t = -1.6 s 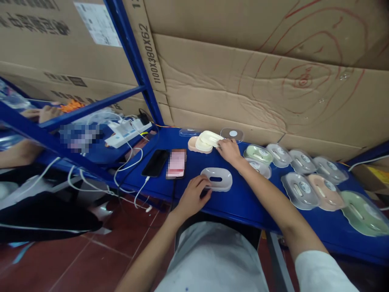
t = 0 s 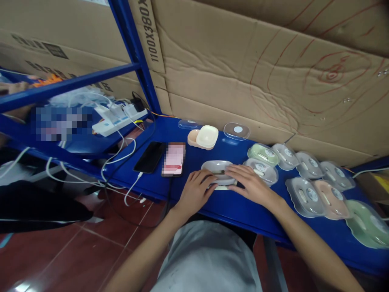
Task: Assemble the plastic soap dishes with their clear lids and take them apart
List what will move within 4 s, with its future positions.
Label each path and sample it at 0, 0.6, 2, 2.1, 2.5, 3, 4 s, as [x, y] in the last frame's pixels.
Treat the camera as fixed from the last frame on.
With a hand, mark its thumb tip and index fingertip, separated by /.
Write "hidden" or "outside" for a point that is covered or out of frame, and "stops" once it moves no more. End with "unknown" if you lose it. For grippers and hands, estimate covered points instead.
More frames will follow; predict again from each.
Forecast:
grey slotted soap tray: [218, 171] [221, 178] [217, 175] [217, 175] [266, 148] [285, 149] [287, 151]
clear lid with sticker: [237, 131] [236, 131] [218, 173] [218, 172] [267, 146] [286, 147] [289, 149]
peach slotted soap tray: [193, 138] [193, 138] [193, 138] [193, 138] [193, 138] [193, 138] [219, 161]
cream soap dish base: [207, 136] [207, 136] [207, 136] [207, 136] [209, 137] [218, 151] [221, 185]
left hand: [216, 185]/[218, 180] [216, 190]/[219, 186] [211, 185]/[211, 169] [211, 185]/[211, 169] [215, 158]/[213, 142] [214, 160]/[216, 153] [215, 169]/[218, 167]
right hand: [229, 186]/[222, 173] [241, 142]/[239, 131] [222, 190]/[216, 176] [222, 190]/[217, 176] [267, 160]/[268, 146] [282, 156]/[285, 143] [227, 189]/[223, 179]

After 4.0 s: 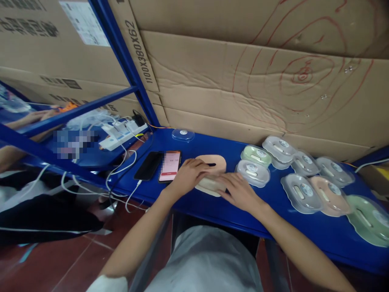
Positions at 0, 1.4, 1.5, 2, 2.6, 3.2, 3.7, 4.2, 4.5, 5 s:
peach slotted soap tray: [211, 165] [214, 173] [212, 173] [212, 173] [213, 173] [221, 158] [219, 159] [213, 162] [215, 162] [214, 159]
cream soap dish base: [211, 186] hidden hidden hidden hidden hidden hidden hidden hidden [205, 164]
clear lid with sticker: [183, 135] [210, 158] [211, 169] [212, 171] [213, 170] [221, 157] [219, 157] [214, 149] [210, 137] [210, 137]
green slotted soap tray: [256, 157] [256, 157] [256, 157] [256, 157] [256, 157] [256, 157] [256, 157] [241, 158] [237, 153] [237, 150]
clear lid with sticker: [258, 154] [258, 154] [258, 154] [258, 154] [258, 154] [258, 154] [258, 154] [243, 154] [240, 147] [239, 133]
left hand: [207, 172]/[210, 170] [207, 162]/[210, 154] [209, 171]/[213, 162] [208, 183]/[212, 172] [210, 180]/[211, 171] [220, 169]/[220, 159] [215, 167]/[218, 157] [214, 155]/[214, 149] [215, 157]/[218, 152] [215, 163]/[218, 161]
right hand: [218, 190]/[214, 181] [220, 184]/[220, 163] [220, 184]/[221, 163] [221, 182]/[215, 167] [230, 176]/[227, 161] [248, 164]/[246, 154] [246, 169]/[244, 152] [242, 162]/[240, 151] [242, 149]/[238, 144] [238, 158]/[234, 155]

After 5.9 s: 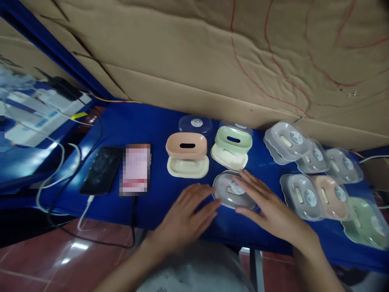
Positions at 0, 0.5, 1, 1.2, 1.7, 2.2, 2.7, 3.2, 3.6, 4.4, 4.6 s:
grey slotted soap tray: [286, 142] [286, 142] [283, 141] [270, 148] [258, 150] [220, 151] [200, 138] stops
cream soap dish base: hidden hidden hidden hidden hidden [217, 174] [214, 165] stops
clear lid with sticker: [290, 140] [290, 140] [285, 138] [263, 132] [246, 131] stops
grey slotted soap tray: [234, 191] [231, 190] [231, 155] stops
clear lid with sticker: [235, 188] [257, 180] stops
cream soap dish base: hidden [233, 212] [227, 204] [225, 203] [221, 189] [222, 192] [222, 191] [223, 191] [222, 191] [228, 183] [227, 185]
grey slotted soap tray: [279, 148] [279, 148] [279, 148] [279, 148] [279, 148] [279, 148] [276, 147] [265, 153] [265, 153] [285, 146] [285, 146]
clear lid with sticker: hidden hidden hidden hidden [287, 142] [287, 142] [279, 142] [278, 137] stops
left hand: [212, 208]/[220, 200] [226, 209]/[230, 200] [226, 219]/[234, 208] [214, 219]/[226, 214] [213, 206]/[222, 202] [213, 204]/[222, 201] [212, 203]/[219, 201] [211, 203]/[220, 202] [212, 202]/[220, 202] [222, 195]/[225, 193] [217, 197]/[223, 195]
right hand: [241, 205]/[234, 179] [246, 211]/[238, 195] [282, 148]/[292, 131] [272, 151]/[272, 132] [249, 165]/[253, 152] [228, 175]/[222, 163] [277, 152]/[282, 138] [264, 162]/[263, 152] [269, 155]/[261, 149] [259, 187]/[255, 173] [271, 186]/[264, 172]

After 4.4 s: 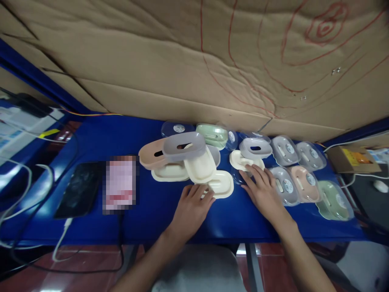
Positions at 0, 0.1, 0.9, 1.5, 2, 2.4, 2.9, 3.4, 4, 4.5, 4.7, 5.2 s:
cream soap dish base: [200, 166] [200, 166] [200, 166] [200, 166] [200, 166] [200, 166] [200, 166] [200, 166] [215, 156] stops
cream soap dish base: [216, 184] [215, 185] [205, 193] [206, 191] [216, 194] [216, 193] [218, 206] [180, 131] [177, 127] stops
grey slotted soap tray: [284, 187] [284, 187] [267, 207] [269, 202] [250, 155] [256, 152] stops
clear lid with sticker: [287, 186] [287, 186] [266, 202] [240, 157] hidden hidden hidden hidden hidden hidden hidden hidden
cream soap dish base: hidden hidden hidden hidden [261, 211] [262, 209] [232, 157] [240, 136] stops
peach slotted soap tray: [306, 184] [306, 184] [306, 184] [306, 184] [306, 184] [306, 184] [306, 184] [301, 181] [272, 193] [244, 219] [240, 222] [212, 204]
clear lid with sticker: [309, 181] [309, 181] [309, 181] [309, 181] [309, 181] [309, 181] [309, 181] [303, 177] [276, 190] [249, 206] [259, 193] [273, 186]
left hand: [212, 196]/[214, 194] [207, 199]/[212, 196] [251, 227]/[262, 220] [197, 207]/[203, 193] [204, 210]/[213, 203] [204, 214]/[213, 207] [194, 223]/[211, 217] [166, 139]/[173, 133] [213, 172]/[219, 168] [233, 235]/[246, 226] [231, 241]/[234, 232] [207, 225]/[211, 217]
right hand: [245, 183]/[239, 171] [255, 181]/[247, 169] [253, 190]/[248, 176] [268, 223]/[268, 205] [258, 175]/[254, 162] [262, 227]/[260, 212] [244, 172]/[235, 163] [290, 187]/[304, 174] [269, 207]/[271, 197] [256, 226]/[256, 207] [265, 210]/[263, 196] [221, 226]/[215, 207]

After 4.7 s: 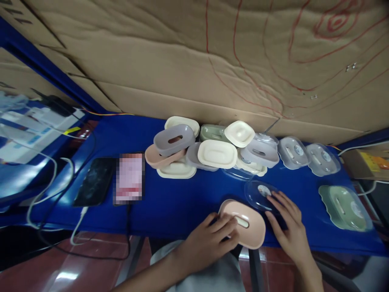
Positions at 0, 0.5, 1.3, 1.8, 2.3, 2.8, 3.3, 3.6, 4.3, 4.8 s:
peach slotted soap tray: [243, 223] [215, 203] [219, 157] [224, 172] [214, 170] [212, 191] [213, 190] [219, 190] stops
clear lid with sticker: [263, 195] [275, 188] stops
cream soap dish base: hidden [214, 224] [206, 205] [210, 197] [188, 198] [183, 127] [176, 120] stops
green slotted soap tray: [345, 208] [345, 208] [345, 208] [345, 208] [345, 208] [345, 208] [326, 205] [319, 213] [319, 213] [289, 195]
clear lid with sticker: [350, 208] [350, 208] [350, 208] [350, 208] [350, 208] [350, 208] [328, 204] [319, 194] [218, 152] [218, 152]
left hand: [232, 241]/[235, 232] [209, 224]/[213, 215] [199, 222]/[210, 218] [211, 212]/[214, 205] [183, 211]/[188, 209] [183, 140]/[188, 132] [203, 210]/[211, 198] [208, 207]/[217, 196] [200, 208]/[209, 197] [214, 213]/[224, 204]
right hand: [269, 212]/[267, 198] [222, 225]/[217, 206] [241, 177]/[234, 166] [292, 211]/[291, 199] [227, 181]/[224, 171] [236, 195]/[229, 184] [330, 212]/[340, 201] [316, 210]/[329, 200] [266, 181]/[274, 161] [276, 201]/[285, 189]

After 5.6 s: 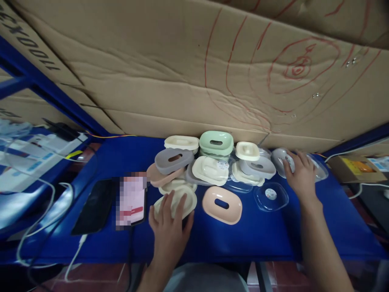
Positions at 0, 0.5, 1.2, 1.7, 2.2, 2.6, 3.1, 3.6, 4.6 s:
peach slotted soap tray: [222, 204] [222, 204] [222, 204] [222, 204] [222, 204] [222, 204] [222, 204] [222, 204] [231, 203]
cream soap dish base: [176, 204] [189, 206] [190, 206] [189, 207] [189, 207] [189, 207] [189, 206] [189, 206] [196, 220]
grey slotted soap tray: [284, 162] [282, 168] [286, 166] [271, 145] [250, 144] stops
clear lid with sticker: [287, 161] [281, 157] [250, 149] [250, 149] hidden hidden hidden hidden hidden
grey slotted soap tray: [318, 169] [318, 169] [318, 169] [318, 169] [304, 167] [303, 177] [301, 177] [305, 162] [250, 139]
clear lid with sticker: [320, 166] [320, 166] [320, 166] [320, 166] [306, 164] [306, 173] [306, 163] [306, 163] [304, 165]
left hand: [187, 210]/[187, 195] [201, 217]/[206, 209] [203, 222]/[209, 217] [202, 221]/[209, 218] [203, 222]/[209, 219] [201, 221]/[209, 219] [202, 220]/[209, 217] [201, 219]/[209, 217] [199, 237]/[209, 223]
right hand: [281, 161]/[283, 153] [287, 168]/[288, 156] [284, 171]/[286, 166] [274, 159]/[271, 150] [303, 169]/[308, 161] [314, 170]/[310, 167] [306, 168]/[303, 166] [304, 173]/[303, 167] [236, 223]/[226, 210]

